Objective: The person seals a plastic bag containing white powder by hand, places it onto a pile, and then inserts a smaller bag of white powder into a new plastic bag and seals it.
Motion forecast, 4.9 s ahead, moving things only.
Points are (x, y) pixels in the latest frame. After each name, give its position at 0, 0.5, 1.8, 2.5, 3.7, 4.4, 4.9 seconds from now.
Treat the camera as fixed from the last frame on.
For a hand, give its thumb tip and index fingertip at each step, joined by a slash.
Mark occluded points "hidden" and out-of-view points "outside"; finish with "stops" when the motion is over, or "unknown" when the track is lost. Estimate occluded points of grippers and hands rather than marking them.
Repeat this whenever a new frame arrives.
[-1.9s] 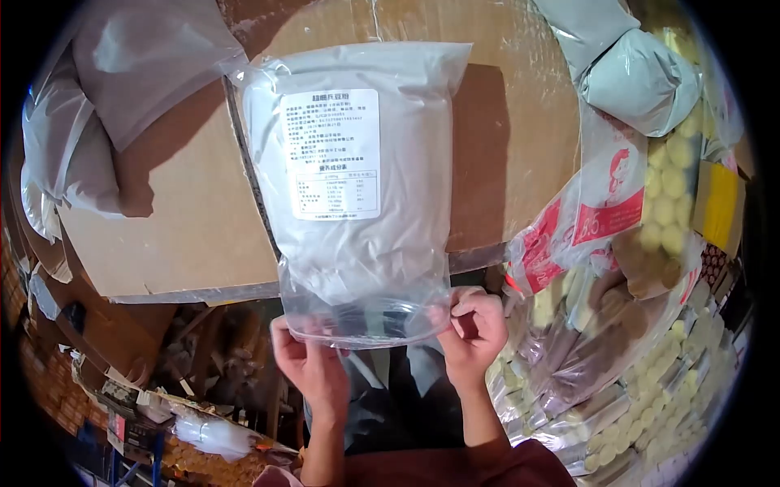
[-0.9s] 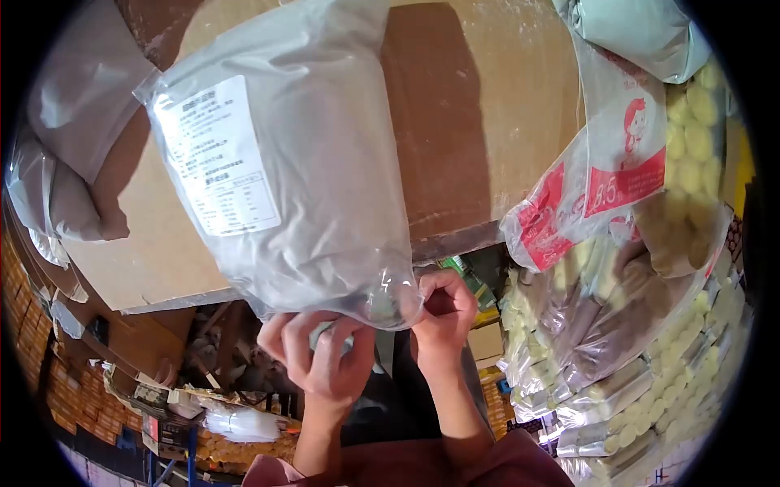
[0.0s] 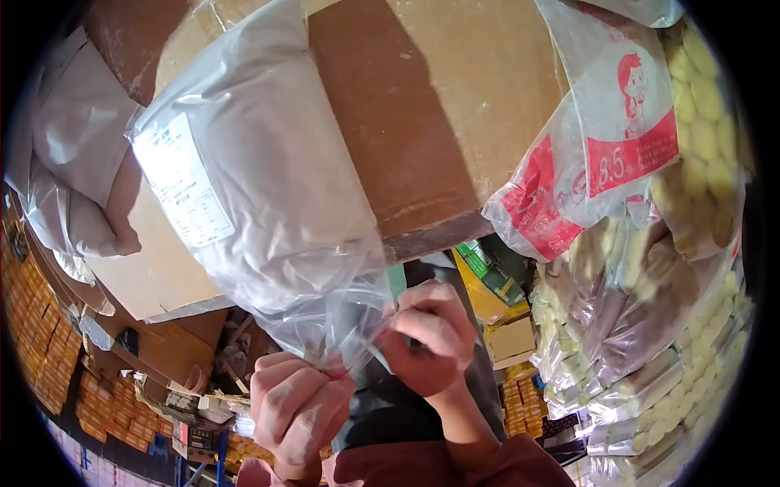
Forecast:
labelled white powder pouch in clear zip bag: (256, 189) (265, 189) (286, 178) (299, 181) (320, 171) (366, 161) (248, 214)
left hand: (336, 367)/(340, 385) (365, 368)/(370, 364) (308, 319)/(311, 300) (418, 326)/(402, 298) (299, 318)/(292, 304) (263, 328)/(247, 309) (290, 405)/(291, 413)
right hand: (378, 323)/(391, 319) (403, 300)/(427, 314) (406, 294)/(400, 298) (406, 303)/(416, 303) (426, 291)/(445, 303) (422, 289)/(428, 289) (288, 286)/(316, 261)

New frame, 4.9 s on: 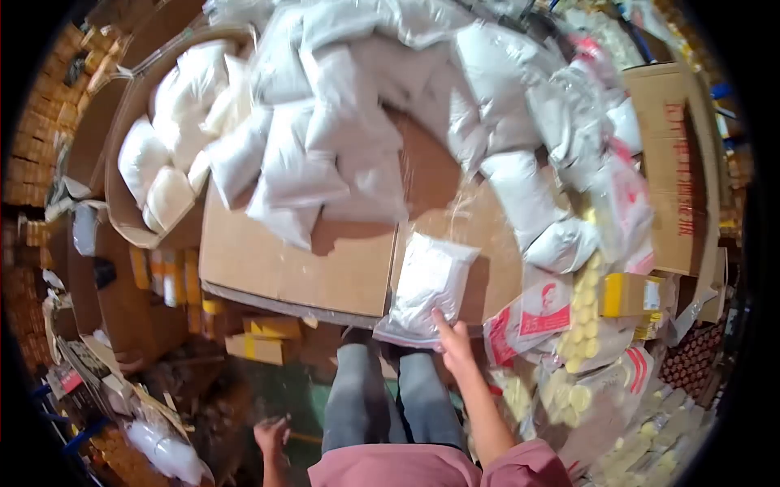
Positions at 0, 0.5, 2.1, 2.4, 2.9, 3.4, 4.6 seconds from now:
labelled white powder pouch in clear zip bag: (427, 286) (485, 375) (118, 354) hidden hidden hidden hidden
left hand: (284, 422)/(283, 428) (308, 407)/(348, 404) (75, 338)/(95, 325) unknown
right hand: (435, 312)/(432, 315) (480, 373)/(488, 374) (125, 324)/(138, 316) unknown

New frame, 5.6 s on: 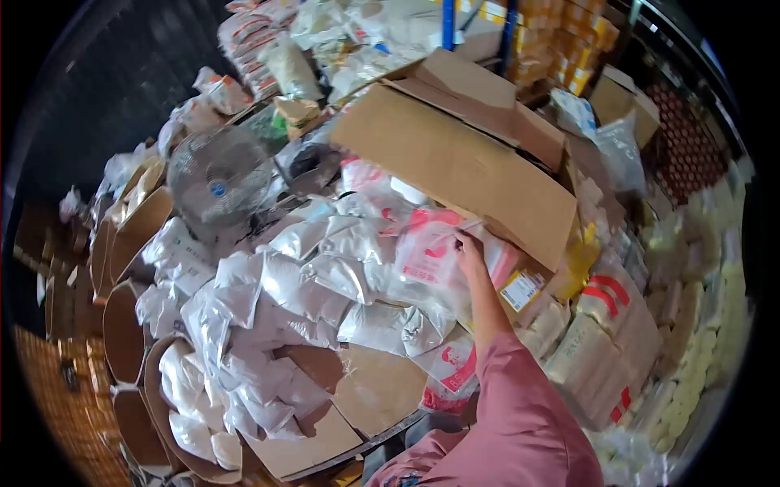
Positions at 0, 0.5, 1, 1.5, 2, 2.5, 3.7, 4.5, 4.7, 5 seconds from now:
empty clear plastic zip bag: (436, 262) (305, 468) (293, 454) (235, 483) stops
left hand: (305, 471)/(309, 469) (305, 464)/(309, 458) (298, 456)/(304, 451) (243, 470)/(250, 463) (240, 466)/(242, 458) (238, 464)/(241, 456) unknown
right hand: (459, 234)/(457, 233) (319, 454)/(320, 453) (301, 459)/(303, 456) (252, 476)/(246, 469) (247, 473)/(239, 465) (244, 471)/(239, 464) (251, 475)/(252, 472) stops

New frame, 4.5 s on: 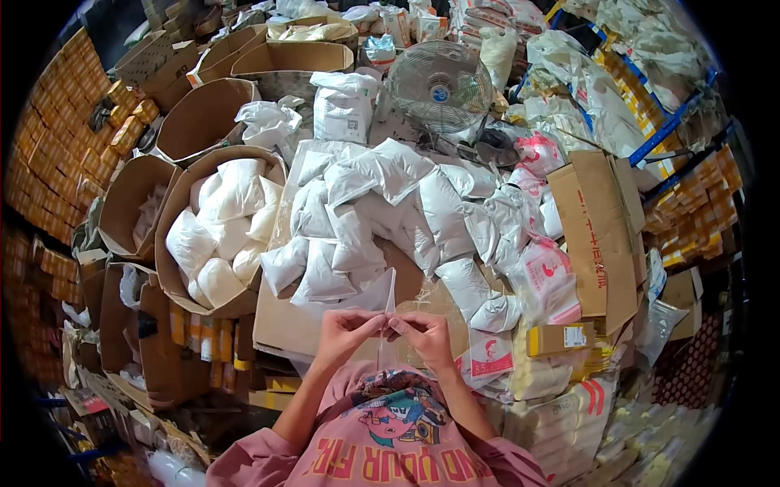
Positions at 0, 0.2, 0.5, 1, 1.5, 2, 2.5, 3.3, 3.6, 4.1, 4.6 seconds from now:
empty clear plastic zip bag: (347, 317) (348, 316) (350, 315) (357, 317) (356, 317) (358, 324) (363, 334) (321, 346) (282, 361) (267, 362) (264, 357)
left hand: (380, 319)/(384, 314) (381, 318)/(386, 315) (384, 318)/(388, 315) (389, 320)/(392, 314) (387, 322)/(390, 316) (398, 339)/(399, 322) (394, 339)/(393, 333) (361, 332)/(360, 324) (332, 339)/(331, 334) (307, 343)/(314, 342) (304, 342)/(312, 340)
right hand: (395, 322)/(388, 319) (397, 321)/(389, 318) (399, 320)/(391, 319) (402, 320)/(396, 320) (404, 322)/(397, 320) (404, 320)/(401, 323) (401, 329)/(404, 330) (374, 337)/(373, 322) (340, 357)/(343, 332) (323, 357)/(324, 342) (318, 355)/(320, 342)

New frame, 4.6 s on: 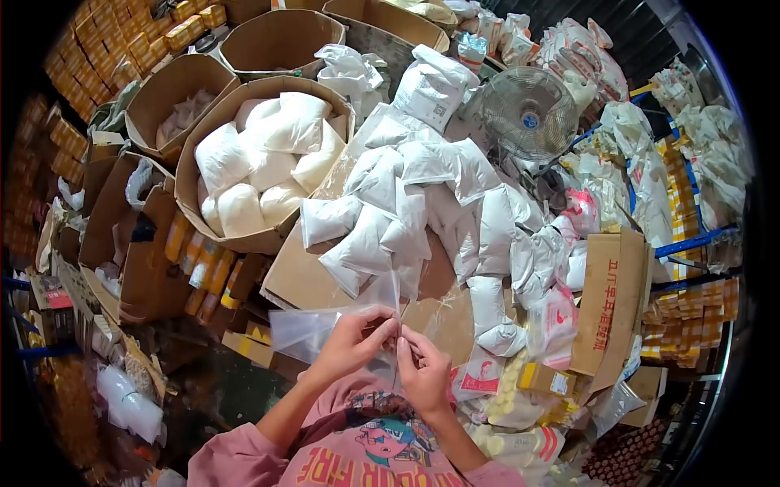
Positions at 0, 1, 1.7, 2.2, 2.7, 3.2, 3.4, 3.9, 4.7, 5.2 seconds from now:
empty clear plastic zip bag: (331, 329) (344, 331) (389, 354) (392, 368) (414, 358) (415, 337) (432, 320) (451, 304) (388, 339) (424, 383)
left hand: (394, 326)/(399, 325) (396, 341)/(391, 340) (409, 363)/(402, 376) (417, 375)/(405, 377) (410, 352)/(404, 366) (397, 326)/(382, 321) (419, 311)/(405, 305) (451, 302)/(459, 262) (404, 329)/(414, 310) (406, 400)/(434, 349)
right hand: (401, 342)/(403, 328) (402, 349)/(406, 345) (409, 371)/(418, 365) (405, 384)/(410, 372) (434, 364)/(436, 365) (445, 354)/(445, 359) (476, 330)/(477, 336) (486, 299)/(495, 308) (391, 354)/(399, 344) (454, 371)/(435, 382)

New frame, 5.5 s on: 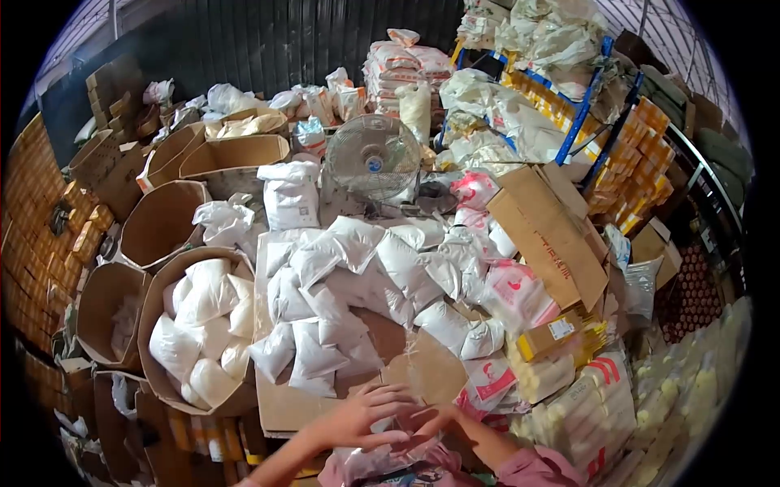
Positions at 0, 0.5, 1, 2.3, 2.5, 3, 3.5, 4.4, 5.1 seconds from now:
empty clear plastic zip bag: (378, 453) (366, 430) (417, 408) (413, 431) (400, 436) (376, 437) (372, 445) (365, 375) (380, 386)
white powder pouch: (358, 354) (358, 354) (358, 354) (358, 354) (358, 354) (358, 354) (358, 354) (358, 354) (365, 314)
left hand: (400, 442)/(414, 402) (347, 401)/(347, 391) (378, 394)/(386, 387) (389, 450)/(394, 447) (375, 443)/(376, 440) (344, 432)/(354, 426) (328, 399)/(331, 404) (322, 348)/(316, 347) (350, 361)/(359, 362)
right hand: (392, 452)/(398, 451) (412, 418)/(425, 411) (420, 390)/(423, 391) (420, 448)/(410, 446) (411, 445)/(414, 441) (407, 431)/(405, 422) (400, 404)/(397, 407) (363, 333)/(368, 333) (362, 327)/(367, 335)

